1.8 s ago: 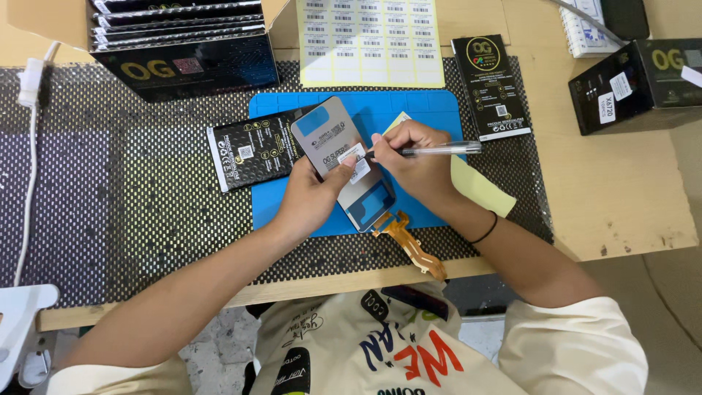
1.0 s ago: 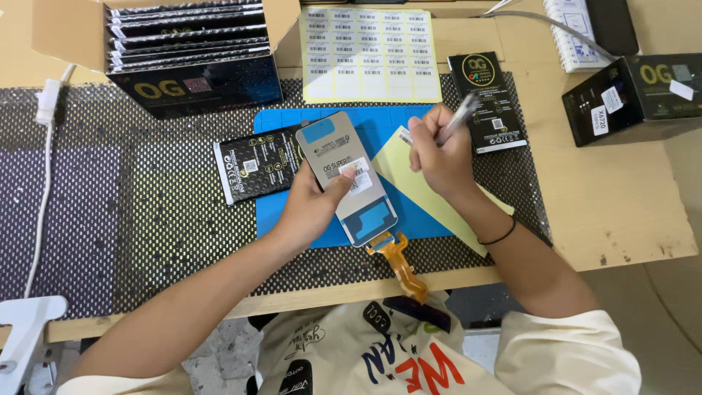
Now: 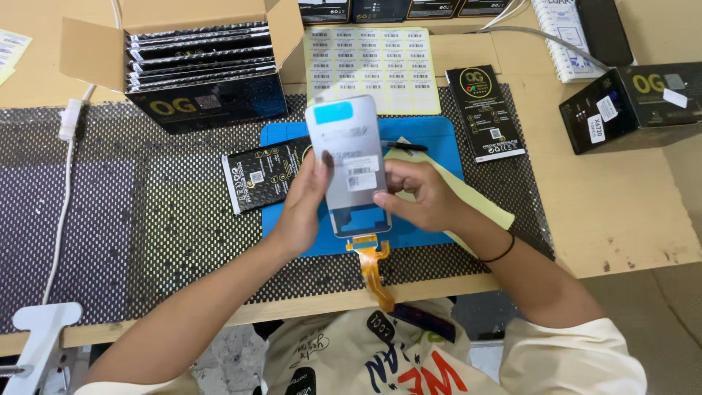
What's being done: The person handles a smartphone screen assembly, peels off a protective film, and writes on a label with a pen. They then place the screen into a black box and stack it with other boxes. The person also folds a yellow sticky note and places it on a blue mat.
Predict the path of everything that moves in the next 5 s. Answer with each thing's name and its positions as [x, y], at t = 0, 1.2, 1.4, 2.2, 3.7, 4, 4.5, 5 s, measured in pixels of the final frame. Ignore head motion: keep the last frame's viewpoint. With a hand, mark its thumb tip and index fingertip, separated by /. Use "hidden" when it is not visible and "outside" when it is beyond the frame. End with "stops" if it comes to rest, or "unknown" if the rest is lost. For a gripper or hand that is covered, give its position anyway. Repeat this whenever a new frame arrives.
phone screen with orange flex cable: [349, 167] [398, 126] [392, 127] [396, 124] [445, 103] [438, 107] [375, 144] [353, 183]
left hand: [325, 166]/[341, 137] [359, 219]/[380, 222] [380, 222]/[391, 206] [388, 235]/[391, 206] [397, 265]/[404, 249] [392, 264]/[399, 250] [377, 203]/[388, 202] [371, 208]/[376, 211]
right hand: [370, 195]/[359, 179] [413, 167]/[402, 139] [406, 170]/[397, 141] [405, 165]/[396, 136] [456, 116]/[453, 92] [449, 121]/[445, 98] [392, 168]/[377, 149] [377, 187]/[350, 191]

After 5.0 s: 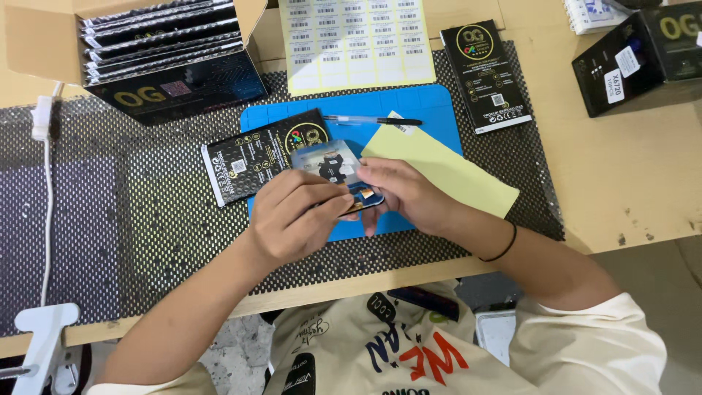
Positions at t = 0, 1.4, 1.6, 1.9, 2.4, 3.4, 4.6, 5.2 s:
phone screen with orange flex cable: [335, 170] [418, 85] [414, 90] [422, 81] [416, 86] hidden hidden hidden
black OG packaging sleeve: [263, 154] [299, 157] [313, 161] [319, 171] [321, 167] [303, 157] [186, 17] hidden
left hand: [351, 198]/[357, 201] [335, 188]/[307, 108] [347, 195]/[319, 118] [368, 202]/[318, 114] [374, 197]/[311, 115] [345, 177]/[312, 116] [141, 36]/[180, 2] [203, 54]/[165, 5]
right hand: [363, 171]/[336, 176] [424, 87]/[498, 31] [424, 90]/[499, 39] [433, 79]/[514, 37] [423, 92]/[507, 53] [346, 180]/[356, 122] [347, 197]/[338, 141] [349, 196]/[328, 180]

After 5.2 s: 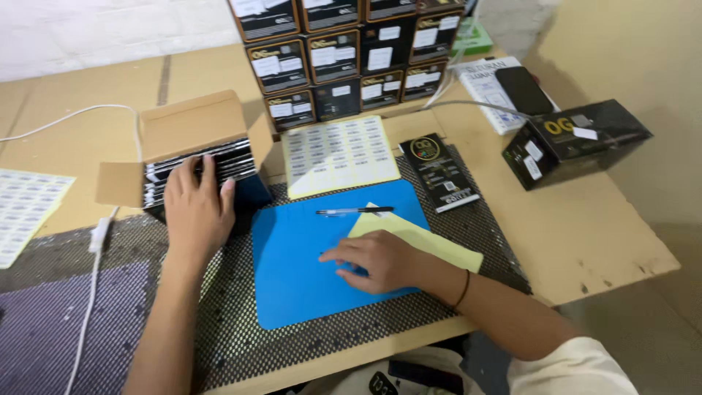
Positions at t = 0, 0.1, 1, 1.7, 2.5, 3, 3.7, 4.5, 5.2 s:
black OG packaging sleeve: [439, 172] [439, 172] [408, 159] [313, 246] [298, 237] [289, 235] [226, 267] stops
phone screen with orange flex cable: hidden hidden hidden hidden [355, 204] [380, 188] [347, 225] [284, 182] [299, 177]
clear printed protective film: hidden hidden hidden hidden [355, 204] [380, 188] [347, 225] [306, 229] [343, 220]
left hand: [229, 182]/[207, 156] [250, 198]/[218, 165] [324, 247]/[320, 233] [339, 279]/[289, 217] [321, 257]/[307, 214] [326, 255]/[311, 223] [347, 275]/[336, 251] [303, 236]/[283, 214] [307, 245]/[289, 219]
right hand: [339, 272]/[321, 262] [343, 251]/[330, 236] [395, 181]/[410, 137] [349, 286]/[335, 232] [373, 199]/[371, 214] [430, 161]/[413, 157] [379, 185]/[379, 173] [342, 246]/[347, 248] [397, 186]/[402, 185]

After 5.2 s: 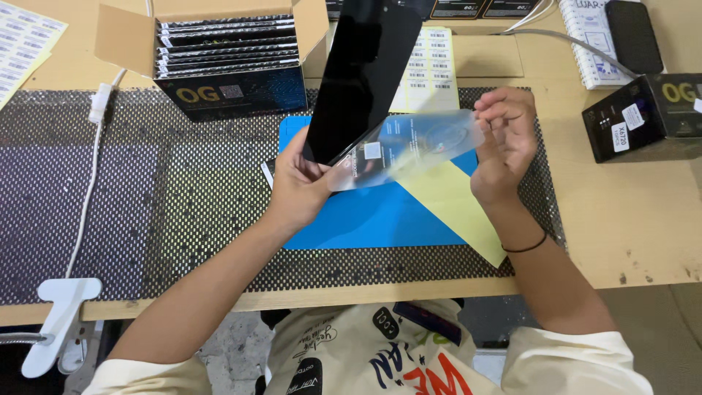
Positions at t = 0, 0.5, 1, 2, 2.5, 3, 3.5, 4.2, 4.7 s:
phone screen with orange flex cable: [362, 79] [381, 92] [379, 94] [367, 82] [385, 130] [395, 173] [400, 180] [383, 179] [386, 174]
clear printed protective film: [404, 147] [407, 159] [406, 156] [399, 149] [392, 136] [402, 165] [398, 158] [380, 167] [384, 158]
left hand: [353, 167]/[338, 131] [351, 174]/[345, 143] [355, 175]/[350, 143] [352, 169]/[341, 132] [357, 171]/[364, 146] [357, 194]/[370, 173] [337, 159]/[346, 185] [323, 143]/[341, 167] [326, 147]/[341, 170]
right hand: [485, 118]/[487, 119] [478, 128]/[478, 129] [474, 133]/[471, 131] [475, 137]/[472, 137] [458, 127]/[464, 130] [456, 122]/[454, 125] [476, 125]/[473, 129] [461, 155]/[463, 159] [469, 134]/[467, 137]

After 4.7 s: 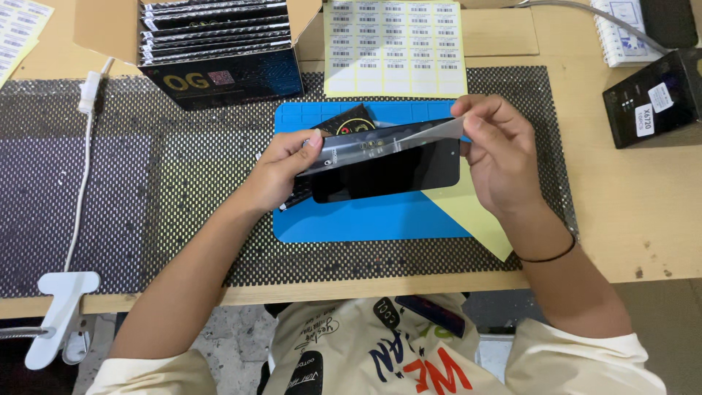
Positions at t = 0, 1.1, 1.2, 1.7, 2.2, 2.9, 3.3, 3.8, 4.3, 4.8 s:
phone screen with orange flex cable: [384, 163] [392, 145] [390, 135] [371, 83] [367, 79] [380, 111] [375, 112] [372, 108] [375, 114] [380, 119]
clear printed protective film: [382, 146] [395, 148] [396, 139] [391, 134] [397, 144] [400, 122] [377, 112] [372, 108] [375, 114] [380, 119]
left hand: [319, 136]/[336, 160] [346, 158]/[365, 141] [343, 149]/[360, 139] [346, 160]/[343, 111] [343, 156]/[334, 109] [358, 169]/[357, 127] [353, 163]/[354, 127] [348, 153]/[348, 125] [353, 160]/[356, 132] [355, 163]/[359, 133]
right hand: [474, 119]/[472, 122] [472, 117]/[475, 124] [468, 122]/[473, 125] [475, 130]/[480, 130] [484, 128]/[486, 130] [483, 104]/[484, 112] [463, 114]/[468, 108] [380, 185]/[358, 166] [406, 150]/[386, 119] [444, 124]/[432, 78]

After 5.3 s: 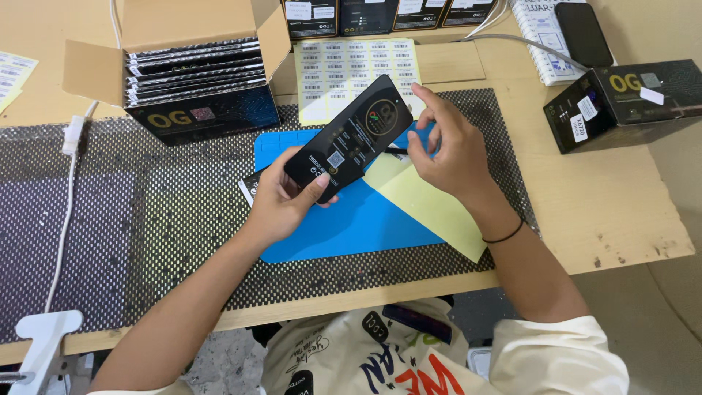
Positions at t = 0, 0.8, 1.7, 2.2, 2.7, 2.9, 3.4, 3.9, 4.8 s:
phone screen with orange flex cable: [349, 139] [394, 187] [383, 127] [375, 131] [369, 135] [365, 137] [365, 138] [364, 141] [437, 92]
left hand: [328, 179]/[329, 153] [331, 193]/[361, 181] [371, 229]/[378, 210] [349, 221]/[377, 217] [362, 227]/[379, 238] [366, 228]/[382, 224] [372, 235]/[374, 214] [376, 244]/[377, 216] [368, 231]/[361, 185]
right hand: [414, 135]/[414, 87] [415, 161]/[421, 159] [381, 194]/[381, 204] [382, 192]/[382, 202] [380, 197]/[381, 208] [377, 200]/[380, 209] [377, 196]/[375, 205] [375, 196]/[375, 204] [432, 125]/[424, 119]

